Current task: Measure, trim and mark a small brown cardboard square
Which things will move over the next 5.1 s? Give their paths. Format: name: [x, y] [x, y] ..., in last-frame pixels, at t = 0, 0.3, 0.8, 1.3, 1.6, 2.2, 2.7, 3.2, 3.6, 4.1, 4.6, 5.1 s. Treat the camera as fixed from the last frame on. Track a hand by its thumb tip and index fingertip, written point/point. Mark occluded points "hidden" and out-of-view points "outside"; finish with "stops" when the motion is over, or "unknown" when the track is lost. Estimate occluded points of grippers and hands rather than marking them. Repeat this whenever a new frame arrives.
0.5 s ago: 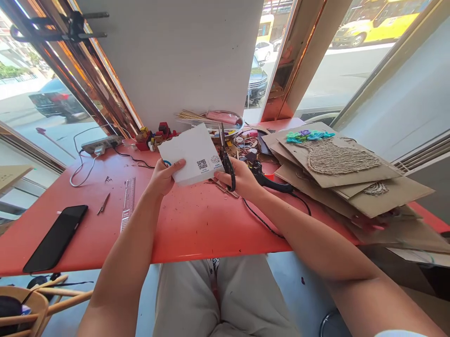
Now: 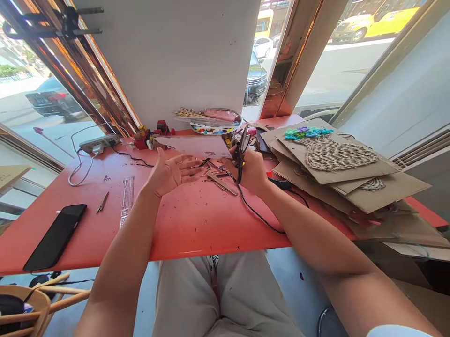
small cardboard square, brown with a white printed side: [193, 146] [205, 171] [196, 159] [199, 137] [196, 146] [171, 143] [169, 144] [168, 143] [170, 144] [175, 144] [181, 146] [185, 147]
black-handled scissors: [240, 155] [243, 151] [247, 142] [244, 153] [233, 160] [212, 175] [212, 176] [213, 177] [212, 179] [215, 178] [218, 177] [221, 175]
left hand: [168, 136]/[192, 153] [187, 164]/[192, 163] [179, 155]/[176, 140] [183, 146]/[184, 161] [210, 169]/[209, 168] [194, 152]/[187, 152] [199, 155]/[189, 156] [199, 156]/[189, 158] [200, 156]/[189, 159] [206, 157]/[196, 165] [207, 158]/[198, 167] [217, 164]/[204, 177]

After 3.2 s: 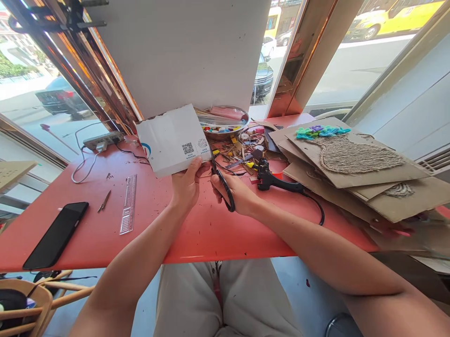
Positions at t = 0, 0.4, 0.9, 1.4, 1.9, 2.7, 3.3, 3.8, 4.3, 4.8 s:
small cardboard square, brown with a white printed side: [172, 140] [174, 142] [179, 142] [185, 144] [190, 144] [190, 147] [190, 147] [193, 148] [192, 147] [207, 153]
black-handled scissors: [219, 177] [218, 180] [221, 179] [224, 178] [228, 175] [227, 177] [226, 177] [231, 172] [237, 157] [243, 149]
left hand: [204, 154]/[193, 156] [205, 154]/[194, 157] [212, 156]/[201, 164] [213, 157]/[202, 167] [224, 163]/[210, 178] [218, 163]/[207, 176] [218, 165]/[207, 173] [223, 166]/[212, 176] [218, 164]/[210, 168] [186, 165]/[188, 165]
right hand: [197, 173]/[214, 188] [196, 173]/[215, 193] [200, 170]/[217, 190] [202, 168]/[216, 190] [211, 160]/[209, 185] [208, 160]/[214, 186] [203, 165]/[213, 187] [208, 156]/[213, 185] [216, 146]/[227, 170] [220, 154]/[233, 164]

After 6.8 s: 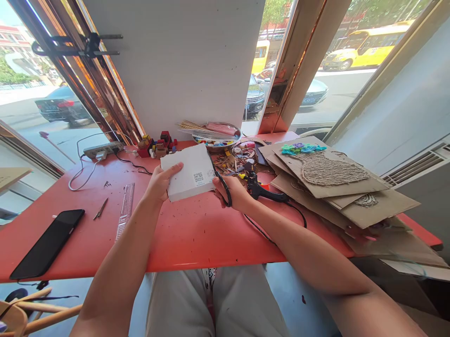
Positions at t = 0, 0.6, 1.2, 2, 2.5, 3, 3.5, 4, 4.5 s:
small cardboard square, brown with a white printed side: [188, 172] [192, 173] [193, 174] [196, 179] [176, 164] [183, 245] [183, 241] [187, 237] [188, 240]
black-handled scissors: [219, 182] [223, 182] [224, 182] [228, 180] [226, 173] [231, 164] [227, 225] stops
left hand: [186, 163]/[178, 162] [189, 164]/[181, 164] [191, 165]/[183, 164] [198, 174]/[190, 168] [168, 157]/[164, 156] [169, 258]/[190, 244] [184, 266]/[194, 238] [177, 274]/[193, 254] [172, 274]/[194, 259]
right hand: [201, 174]/[218, 192] [202, 171]/[217, 192] [202, 169]/[219, 189] [207, 164]/[222, 187] [221, 179]/[227, 184] [227, 170]/[235, 179] [227, 229]/[229, 230] [227, 227]/[233, 227] [228, 229]/[234, 229]

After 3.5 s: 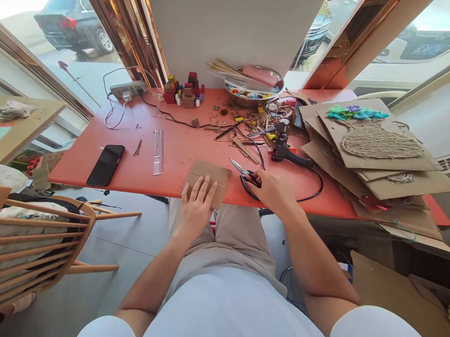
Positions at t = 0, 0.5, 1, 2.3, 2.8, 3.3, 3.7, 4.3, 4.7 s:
small cardboard square, brown with a white printed side: [206, 183] [210, 181] [211, 183] [211, 175] stops
black-handled scissors: [247, 177] [249, 175] [249, 176] [243, 176] [243, 174] [244, 174] [253, 168] stops
clear plastic ruler: [158, 152] [158, 152] [158, 152] [158, 152] [158, 152] [157, 150] [162, 158] [181, 190] [258, 135]
left hand: [205, 200]/[216, 183] [202, 203]/[215, 193] [198, 203]/[216, 197] [195, 182]/[196, 158] [168, 164]/[164, 152] [153, 167]/[149, 161] [150, 176]/[151, 170] [152, 194]/[152, 178] [226, 195]/[233, 181]
right hand: [246, 181]/[247, 182] [246, 180]/[251, 180] [246, 181]/[251, 182] [245, 180]/[243, 179] [243, 175]/[244, 178] [243, 177]/[246, 179] [253, 173]/[252, 172] [199, 195]/[195, 181] [243, 147]/[239, 146]

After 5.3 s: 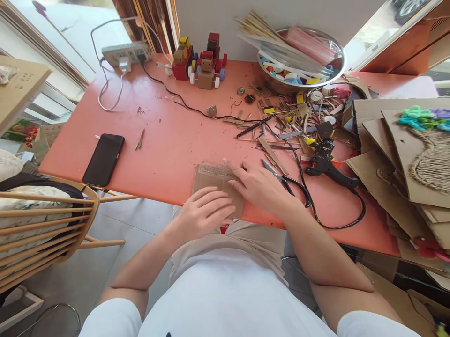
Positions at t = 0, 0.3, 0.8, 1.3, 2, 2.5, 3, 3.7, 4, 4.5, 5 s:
clear plastic ruler: [229, 175] [228, 175] [229, 175] [230, 174] [230, 174] [248, 164] [243, 170] [241, 173] [245, 174] [237, 160] [234, 172]
left hand: [226, 216]/[236, 208] [208, 198]/[211, 176] [205, 197]/[212, 174] [204, 195]/[211, 173] [205, 196]/[212, 173] [208, 211]/[215, 195] [218, 196]/[220, 170] [226, 224]/[234, 193] [231, 218]/[241, 183] [240, 203]/[245, 176] [214, 198]/[220, 189]
right hand: [228, 178]/[218, 162] [223, 179]/[213, 164] [252, 180]/[238, 177] [252, 180]/[241, 175] [254, 179]/[243, 177] [265, 184]/[262, 174] [261, 190]/[259, 188] [260, 188]/[252, 181] [264, 187]/[258, 181] [259, 179]/[252, 171] [258, 182]/[246, 179]

